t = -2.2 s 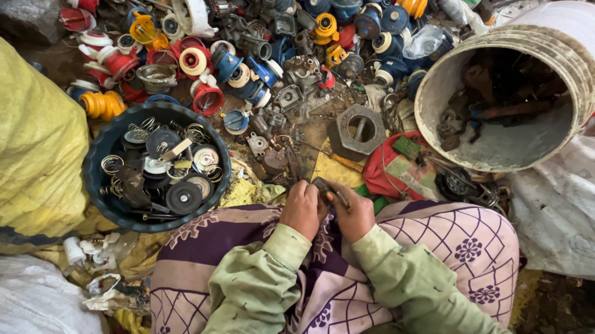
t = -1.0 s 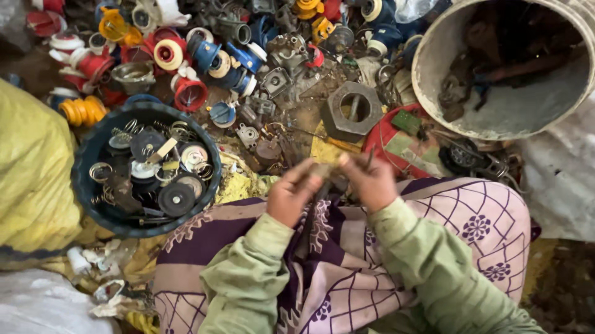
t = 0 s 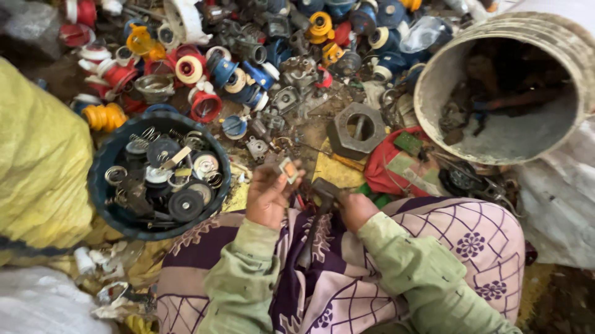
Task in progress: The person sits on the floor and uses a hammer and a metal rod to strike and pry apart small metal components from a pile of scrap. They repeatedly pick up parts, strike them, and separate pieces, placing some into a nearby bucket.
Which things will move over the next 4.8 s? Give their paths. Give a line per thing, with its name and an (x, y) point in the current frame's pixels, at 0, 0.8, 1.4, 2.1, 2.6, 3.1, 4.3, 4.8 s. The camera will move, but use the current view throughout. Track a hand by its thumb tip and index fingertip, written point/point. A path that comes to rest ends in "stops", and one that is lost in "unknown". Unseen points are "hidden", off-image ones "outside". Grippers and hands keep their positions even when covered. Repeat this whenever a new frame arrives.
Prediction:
small square transformer with copper coil: (289, 170) (263, 183) (235, 181) (248, 186) (251, 188) (258, 189) (256, 193) (250, 198)
long screwdriver-like metal rod: hidden (359, 210) (297, 213) (286, 217) (297, 226) (296, 233) (293, 239) (289, 240)
left hand: (284, 179)/(278, 166) (252, 170)/(267, 168) (214, 158)/(241, 164) (223, 162)/(262, 170) (232, 165)/(265, 176) (234, 165)/(266, 180) (241, 170)/(258, 183) (231, 179)/(248, 185)
right hand: (336, 204)/(338, 203) (355, 181)/(349, 173) (317, 243)/(304, 208) (312, 245)/(297, 215) (321, 244)/(298, 228) (312, 252)/(296, 233) (302, 256)/(288, 237) (300, 257)/(285, 240)

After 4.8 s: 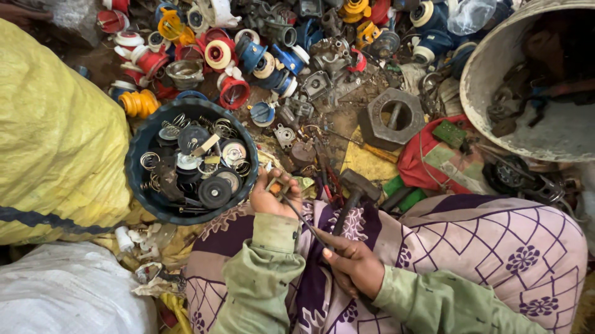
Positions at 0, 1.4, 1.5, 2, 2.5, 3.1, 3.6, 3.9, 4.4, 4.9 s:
small square transformer with copper coil: (277, 188) (289, 181) (287, 181) (284, 182) (272, 173) (277, 178) (278, 178) (280, 180) (281, 177) (274, 177)
long screwdriver-like metal rod: (316, 234) (318, 212) (316, 212) (313, 211) (333, 211) (337, 212) (337, 212) (338, 211) (324, 211) (318, 219)
left hand: (259, 168)/(275, 175) (281, 165)/(291, 153) (279, 165)/(287, 153) (276, 164)/(278, 152) (257, 152)/(282, 158) (262, 151)/(288, 167) (261, 150)/(291, 160) (265, 151)/(295, 164) (265, 157)/(290, 164) (255, 157)/(276, 161)
right hand: (327, 253)/(312, 233) (337, 240)/(325, 213) (334, 239)/(324, 213) (331, 239)/(321, 211) (373, 248)/(351, 210) (377, 249)/(355, 217) (377, 250)/(353, 214) (377, 249)/(354, 216) (362, 262)/(337, 222) (339, 254)/(329, 224)

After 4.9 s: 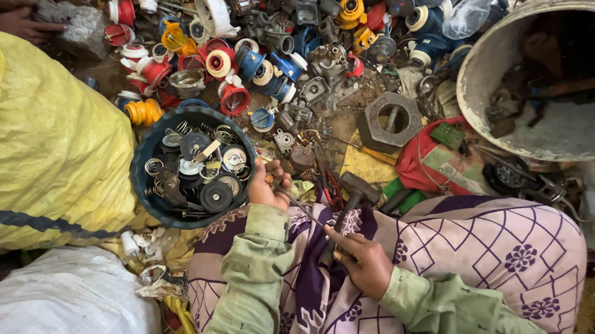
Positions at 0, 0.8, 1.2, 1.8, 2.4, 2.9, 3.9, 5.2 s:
small square transformer with copper coil: (273, 181) (273, 180) (275, 180) (275, 184) (260, 176) (253, 188) (272, 184) (272, 165)
long screwdriver-like metal rod: (316, 221) (324, 210) (328, 208) (321, 220) (319, 208) (311, 219) (323, 224) (337, 205)
left hand: (255, 161)/(275, 165) (254, 160)/(280, 165) (253, 155)/(280, 167) (258, 165)/(282, 170) (235, 158)/(263, 157) (221, 172)/(258, 181) (240, 153)/(274, 169) (260, 143)/(281, 154)
right hand: (338, 256)/(328, 226) (351, 242)/(335, 214) (359, 242)/(340, 213) (354, 261)/(333, 228) (346, 242)/(331, 218) (343, 254)/(325, 230) (353, 261)/(338, 229) (362, 243)/(353, 212)

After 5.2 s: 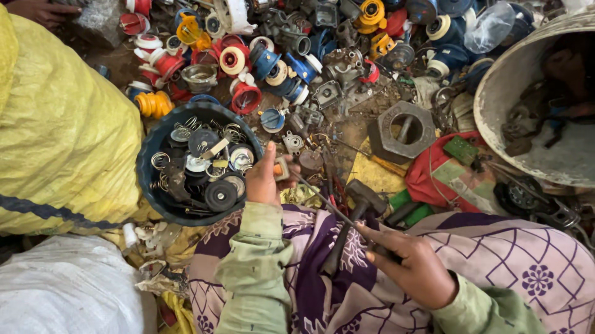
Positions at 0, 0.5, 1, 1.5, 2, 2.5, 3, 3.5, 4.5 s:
small square transformer with copper coil: (280, 169) (280, 175) (282, 176) (282, 176) (278, 177) (273, 178) (278, 172) (272, 162) (260, 174)
long screwdriver-like metal rod: (344, 217) (337, 225) (343, 222) (341, 224) (340, 226) (333, 229) (334, 224) (393, 180) (326, 220)
left hand: (269, 147)/(289, 159) (266, 147)/(288, 169) (269, 148)/(290, 171) (272, 149)/(287, 169) (280, 154)/(283, 174) (263, 151)/(279, 167) (268, 149)/(284, 159) (289, 158)/(267, 137) (249, 166)/(257, 149)
right hand: (368, 258)/(360, 226) (370, 263)/(355, 238) (376, 257)/(358, 234) (375, 255)/(355, 234) (377, 256)/(357, 237) (366, 257)/(346, 240) (358, 255)/(345, 233) (386, 224)/(400, 187) (355, 257)/(342, 226)

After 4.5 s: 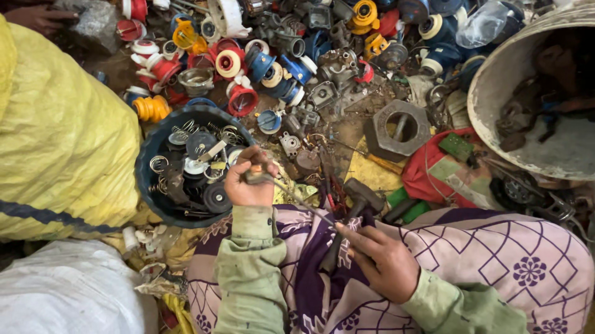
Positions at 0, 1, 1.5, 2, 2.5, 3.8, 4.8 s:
small square transformer with copper coil: (258, 174) (266, 175) (278, 174) (267, 175) (275, 177) (269, 180) (276, 193)
long screwdriver-like metal rod: (324, 218) (324, 221) (327, 217) (322, 224) (322, 223) (320, 220) (362, 180)
left hand: (246, 167)/(254, 150) (243, 152)/(264, 146) (268, 153)/(292, 151) (248, 151)/(274, 148) (260, 155)/(283, 148) (257, 160)/(276, 155) (279, 197)/(283, 186)
right hand: (353, 254)/(339, 223) (351, 256)/(337, 225) (351, 256)/(340, 227) (347, 258)/(333, 228) (349, 262)/(338, 231) (352, 249)/(339, 222) (368, 248)/(372, 202)

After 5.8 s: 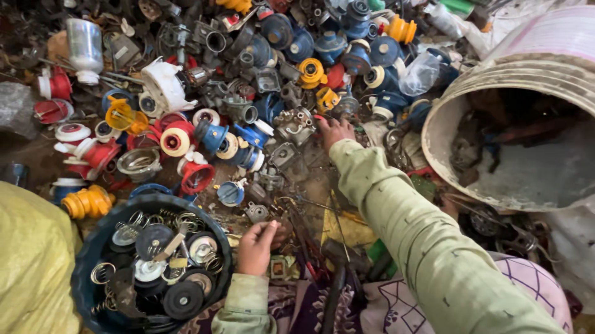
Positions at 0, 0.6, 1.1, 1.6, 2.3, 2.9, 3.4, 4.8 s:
small red plastic piece: (322, 121) (307, 250) hidden hidden hidden hidden hidden hidden
blue-grey gas regulator with cream knob: (346, 106) (346, 106) (346, 106) (346, 106) (352, 104) (370, 200) (318, 238) (253, 221)
left hand: (271, 223)/(277, 224) (299, 230)/(316, 227) outside (259, 224)/(269, 220) (296, 233)/(304, 233) (344, 262)/(330, 222) (330, 264)/(312, 226) (264, 241)/(246, 212)
right hand: (318, 134)/(315, 108) (349, 254)/(340, 210) (352, 228)/(352, 201) (376, 189)/(388, 163) (337, 115)/(359, 83) (390, 189)/(380, 184) (361, 229)/(363, 223) (340, 261)/(340, 264)

